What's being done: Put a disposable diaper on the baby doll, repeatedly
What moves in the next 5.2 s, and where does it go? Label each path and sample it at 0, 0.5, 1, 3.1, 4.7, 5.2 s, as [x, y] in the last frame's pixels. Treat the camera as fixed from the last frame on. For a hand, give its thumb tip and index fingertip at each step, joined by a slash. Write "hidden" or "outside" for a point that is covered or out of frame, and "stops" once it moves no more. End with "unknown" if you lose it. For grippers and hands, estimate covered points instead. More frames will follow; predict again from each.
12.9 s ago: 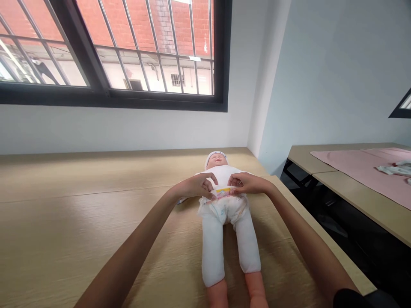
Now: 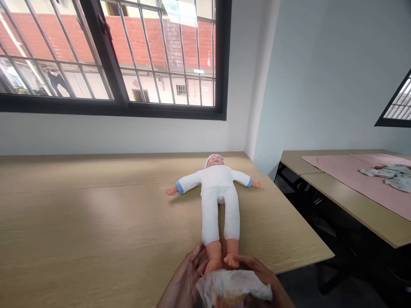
baby doll in white: [218, 188] hidden hidden [218, 183] [217, 175] [216, 174]
white disposable diaper: [232, 289] [242, 295] [266, 285] hidden [234, 231] [234, 231]
right hand: [245, 298]/[231, 261] [230, 268]/[214, 248] [284, 278]/[273, 273] unknown

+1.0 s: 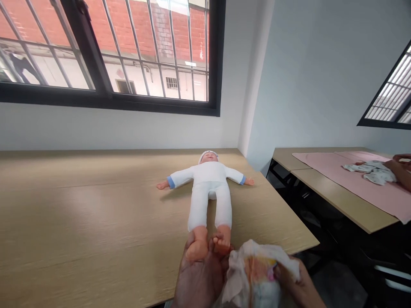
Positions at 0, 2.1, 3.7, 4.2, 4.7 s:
baby doll in white: hidden [212, 180] [211, 172] stops
white disposable diaper: [258, 275] hidden [227, 227] stops

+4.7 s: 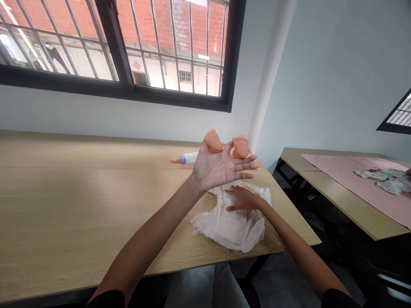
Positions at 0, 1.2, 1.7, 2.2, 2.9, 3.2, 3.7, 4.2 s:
baby doll in white: [222, 164] [224, 165] [223, 159] [223, 173] [219, 175] stops
white disposable diaper: [232, 218] hidden hidden [217, 197] [218, 199] [218, 199] [218, 199] [216, 204]
left hand: [223, 138]/[244, 142] [221, 146]/[246, 156] [220, 137]/[244, 145] [216, 197]/[238, 206] [196, 236]/[222, 228] [179, 241]/[212, 230] [210, 247]/[209, 227] [204, 242]/[200, 226]

